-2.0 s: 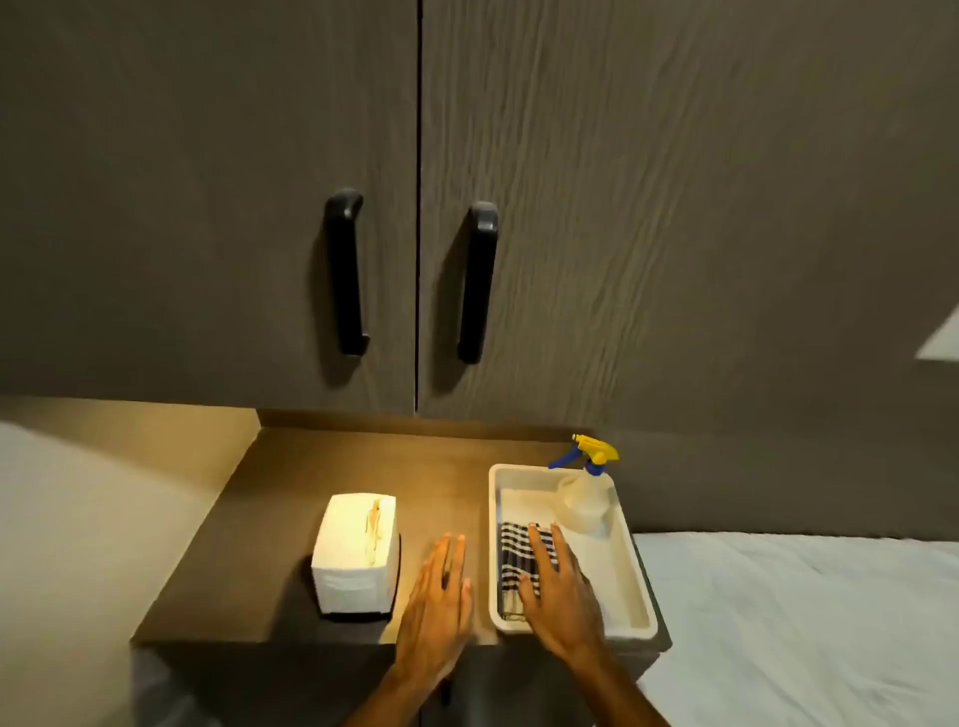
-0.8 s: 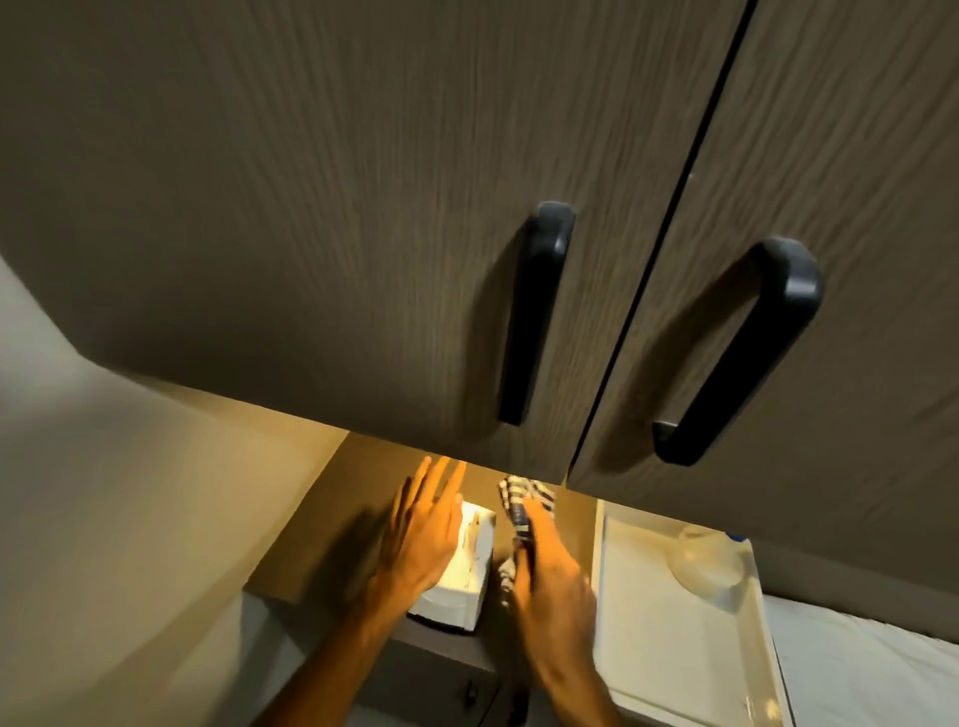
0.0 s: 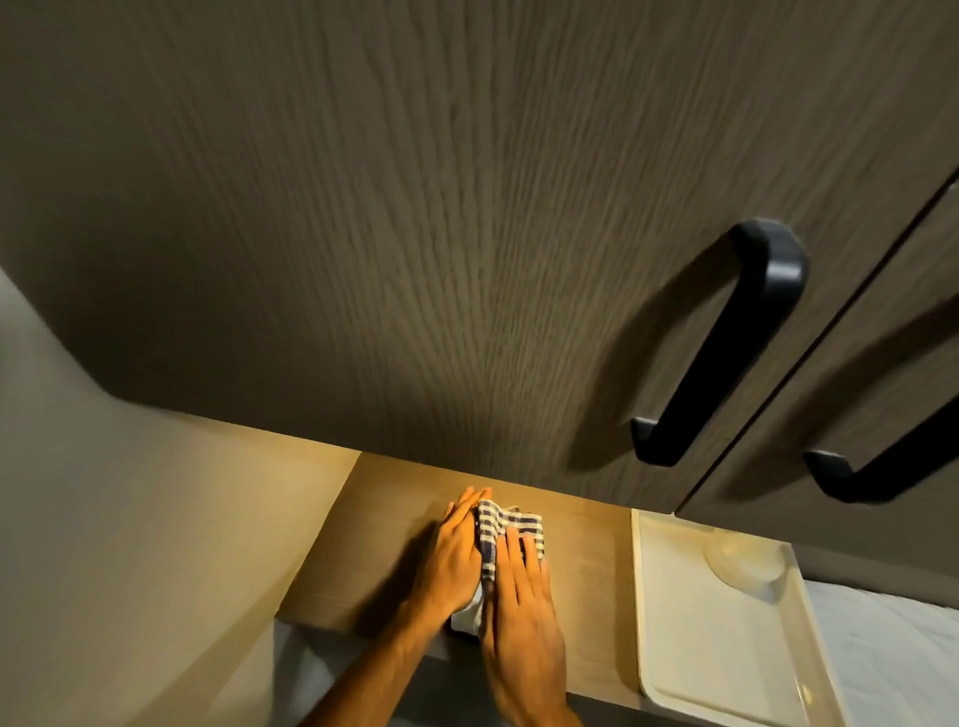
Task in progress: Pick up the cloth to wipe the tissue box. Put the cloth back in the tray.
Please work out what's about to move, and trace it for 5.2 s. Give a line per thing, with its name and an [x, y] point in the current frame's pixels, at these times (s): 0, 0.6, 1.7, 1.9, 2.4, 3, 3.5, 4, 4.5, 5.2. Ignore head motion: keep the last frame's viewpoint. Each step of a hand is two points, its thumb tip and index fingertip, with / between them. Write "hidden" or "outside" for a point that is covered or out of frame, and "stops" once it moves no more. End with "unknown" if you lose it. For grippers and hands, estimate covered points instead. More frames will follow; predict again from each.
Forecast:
black and white checkered cloth: [506, 529] [508, 505] [515, 502] [519, 530] [520, 532] [525, 511] [533, 511] [595, 630] [532, 509] [532, 511]
left hand: [484, 531]/[478, 500] [487, 527]/[480, 491] [487, 532]/[482, 505] [489, 530]/[482, 491] [490, 531]/[482, 492] [492, 529]/[485, 493] [490, 527]/[484, 489] [507, 517]/[496, 486] [556, 540]/[533, 504] [544, 533]/[523, 507]
right hand: [486, 585]/[503, 537] [492, 541]/[505, 501] [515, 526]/[529, 492] [493, 594]/[509, 538] [485, 591]/[509, 540] [493, 552]/[514, 509] [504, 535]/[519, 499] [633, 611]/[624, 603] [557, 540]/[548, 524] unknown

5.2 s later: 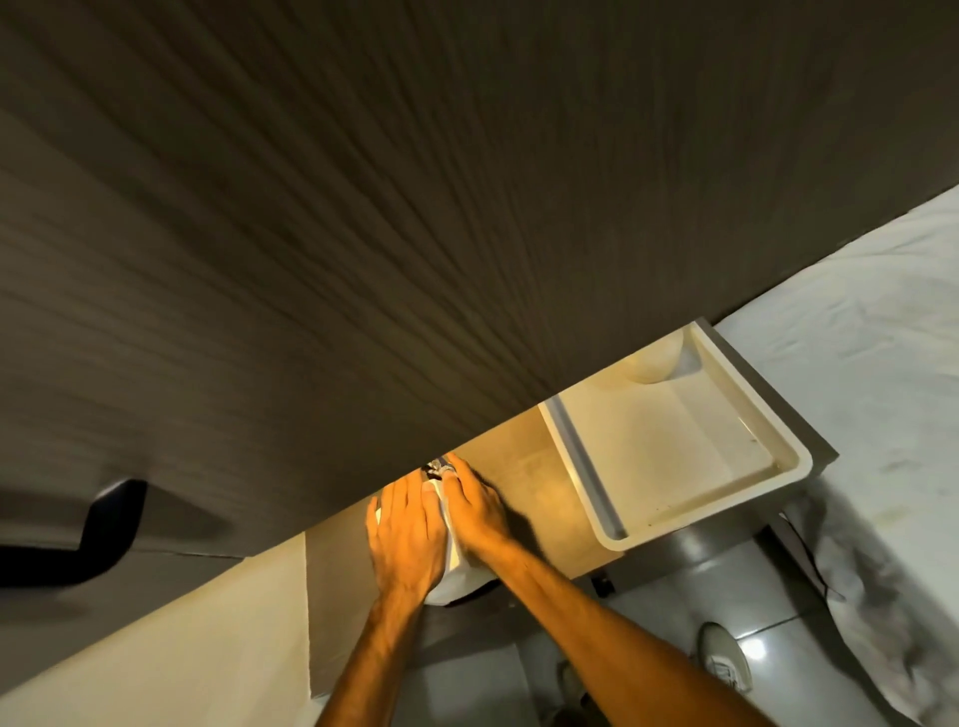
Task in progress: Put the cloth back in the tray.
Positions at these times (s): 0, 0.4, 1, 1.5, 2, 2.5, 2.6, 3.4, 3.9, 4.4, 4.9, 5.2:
black and white checkered cloth: [435, 467] [436, 468] [433, 466] [438, 468] [439, 468] [443, 467] [440, 460] [460, 483] [474, 513] [595, 400] [605, 457] [600, 460]
left hand: [431, 492]/[420, 472] [443, 499]/[418, 470] [443, 498]/[420, 467] [440, 499]/[415, 463] [432, 492]/[416, 459] [431, 492]/[414, 454] [430, 488]/[412, 454] [428, 494]/[408, 454] [425, 488]/[409, 455] [551, 457]/[519, 420] [586, 505]/[533, 465] [589, 500]/[535, 466]

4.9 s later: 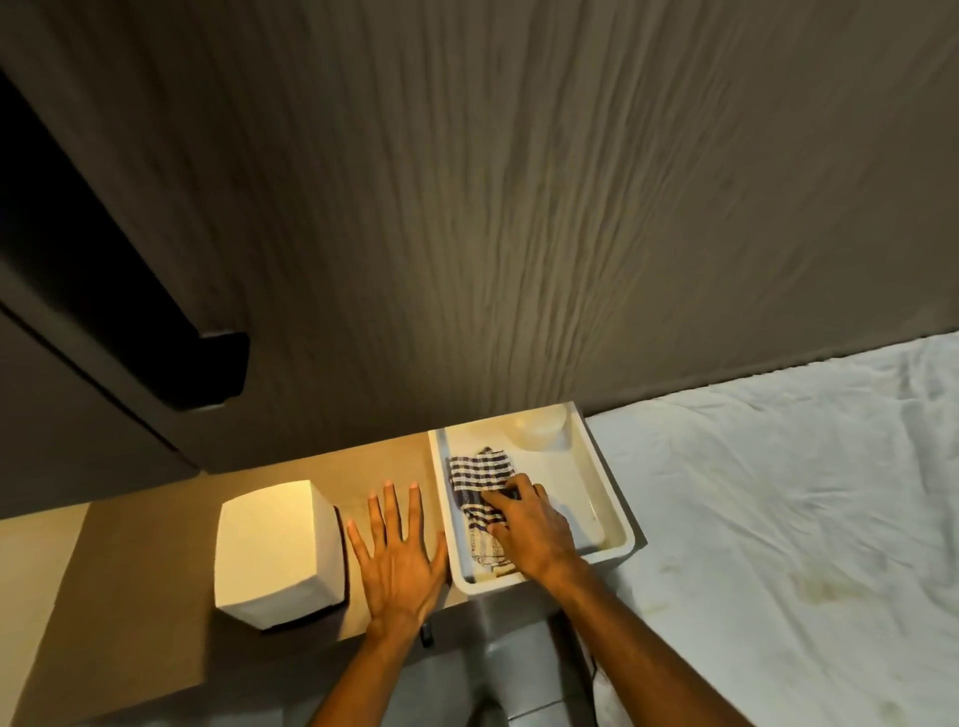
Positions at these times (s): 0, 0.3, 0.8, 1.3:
left hand: [448, 545]/[407, 496] [455, 540]/[409, 498] [450, 551]/[404, 515] [448, 560]/[405, 516]
right hand: [483, 526]/[485, 485] [475, 533]/[480, 485] [463, 548]/[476, 506] [460, 550]/[473, 540]

